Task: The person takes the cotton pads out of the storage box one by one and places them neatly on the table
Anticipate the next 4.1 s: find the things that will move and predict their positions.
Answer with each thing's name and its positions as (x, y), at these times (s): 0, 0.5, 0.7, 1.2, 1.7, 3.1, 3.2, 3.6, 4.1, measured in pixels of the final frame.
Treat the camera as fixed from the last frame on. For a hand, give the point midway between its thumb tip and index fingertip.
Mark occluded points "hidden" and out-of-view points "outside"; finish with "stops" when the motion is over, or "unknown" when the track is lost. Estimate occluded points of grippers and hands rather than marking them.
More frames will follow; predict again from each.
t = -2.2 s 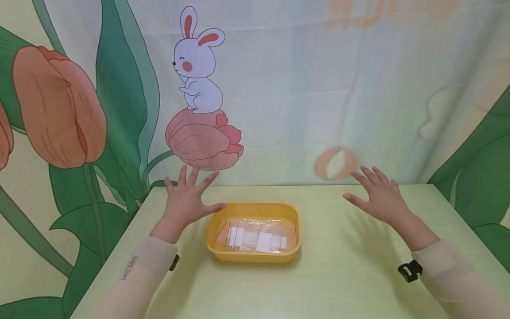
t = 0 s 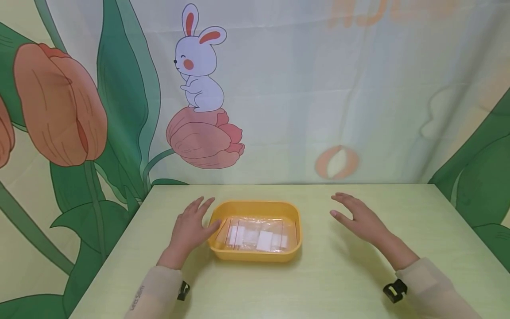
right hand: (318, 200) (314, 203) (312, 203) (308, 201) (303, 199) (283, 180) (281, 180) (271, 182) (260, 188)

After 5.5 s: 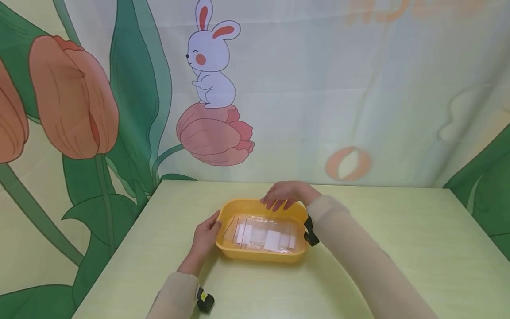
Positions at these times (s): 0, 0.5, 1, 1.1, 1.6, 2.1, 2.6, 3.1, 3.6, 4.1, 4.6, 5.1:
right hand: (256, 198) (256, 203) (256, 208) (257, 209) (257, 209) (259, 214) (259, 213) (261, 215) (257, 216) (259, 216) (256, 211) (255, 206)

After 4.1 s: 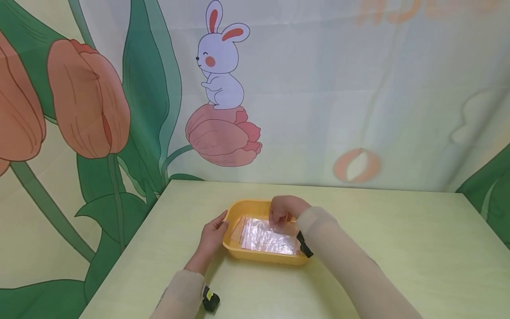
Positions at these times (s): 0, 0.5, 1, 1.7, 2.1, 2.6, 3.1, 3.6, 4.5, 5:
clear zip bag with white cotton pad: (273, 237) (272, 234) (273, 229) (276, 222) (280, 217) (283, 212) (295, 211) (314, 209) (345, 216) (358, 225)
right hand: (266, 217) (262, 212) (262, 207) (265, 199) (267, 194) (271, 190) (284, 188) (304, 185) (333, 192) (345, 203)

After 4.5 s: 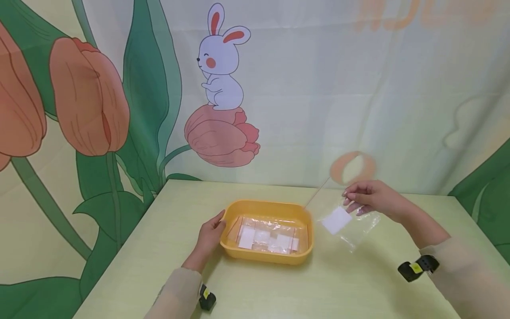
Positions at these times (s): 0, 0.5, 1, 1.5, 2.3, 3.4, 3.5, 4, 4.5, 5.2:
clear zip bag with white cotton pad: (341, 216) (354, 225) (359, 233) (364, 238) (367, 243) (366, 246) stops
right hand: (329, 193) (341, 203) (347, 211) (351, 216) (358, 222) (360, 230) (360, 230) (359, 232) (360, 232) (359, 214)

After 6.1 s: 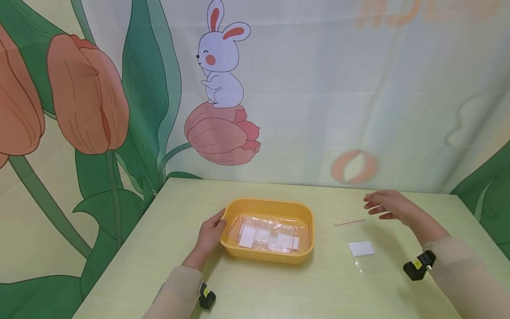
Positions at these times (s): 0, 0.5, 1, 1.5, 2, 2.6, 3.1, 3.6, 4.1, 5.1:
right hand: (348, 194) (332, 187) (322, 184) (308, 182) (295, 184) (281, 192) (273, 198) (269, 204) (267, 211) (270, 218)

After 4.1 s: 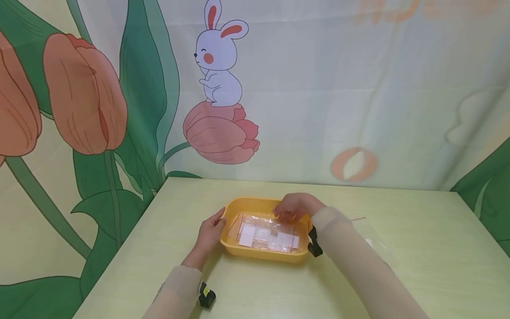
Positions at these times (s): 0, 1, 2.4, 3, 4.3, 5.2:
clear zip bag with white cotton pad: (272, 233) (274, 233) (275, 229) (281, 221) (330, 220) (365, 238)
right hand: (267, 209) (270, 217) (271, 205) (278, 196) (322, 200) (357, 213)

